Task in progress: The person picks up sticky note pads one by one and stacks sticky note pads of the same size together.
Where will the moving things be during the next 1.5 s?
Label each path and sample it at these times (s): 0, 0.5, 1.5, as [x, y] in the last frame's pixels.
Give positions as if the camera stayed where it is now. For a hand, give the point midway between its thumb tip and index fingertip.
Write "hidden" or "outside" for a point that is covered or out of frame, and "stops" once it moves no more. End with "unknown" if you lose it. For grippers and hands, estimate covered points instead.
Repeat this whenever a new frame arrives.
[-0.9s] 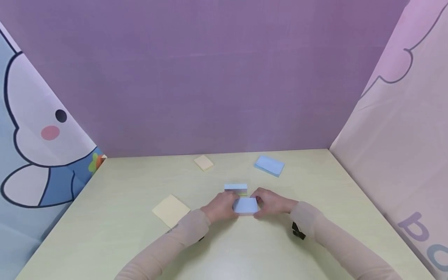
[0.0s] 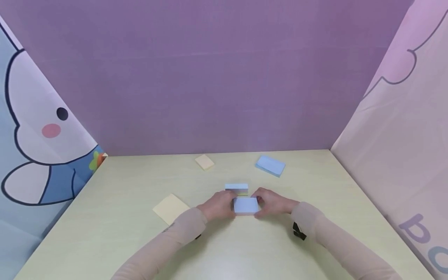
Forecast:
left hand: [235, 209] [223, 198] [198, 163]

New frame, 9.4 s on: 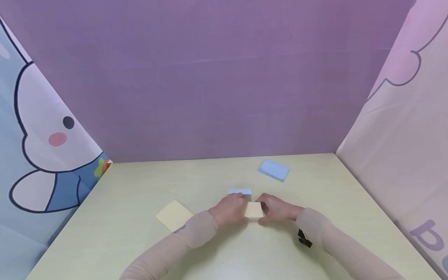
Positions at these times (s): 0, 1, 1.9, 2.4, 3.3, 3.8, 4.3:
left hand: [245, 215] [241, 217] [241, 215] [241, 216] [199, 202] [162, 211] [167, 217]
right hand: [255, 216] [256, 216] [254, 217] [255, 217] [253, 205] [206, 208] [187, 221]

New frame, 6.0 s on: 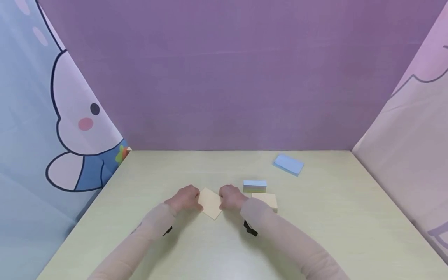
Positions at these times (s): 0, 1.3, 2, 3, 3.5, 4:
large yellow sticky note pad: [211, 203] [216, 202] [220, 203] stops
left hand: [198, 206] [207, 205] [210, 205] stops
right hand: [219, 206] [224, 210] [229, 209] stops

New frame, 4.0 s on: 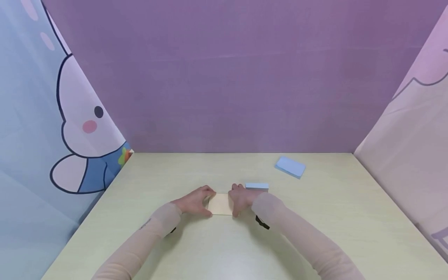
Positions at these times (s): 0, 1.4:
right hand: [231, 210] [290, 170]

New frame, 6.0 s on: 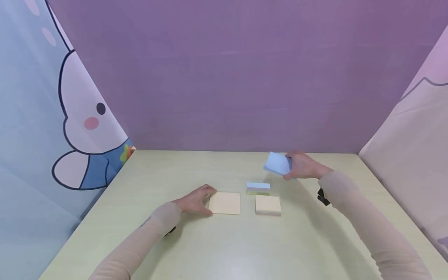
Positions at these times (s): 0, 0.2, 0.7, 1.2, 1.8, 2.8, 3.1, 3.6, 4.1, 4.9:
large blue sticky note pad: [279, 163] [273, 166] [256, 177] [242, 184] [229, 194] [223, 198] stops
right hand: [283, 167] [277, 170] [260, 180] [247, 187] [233, 196] [227, 202] stops

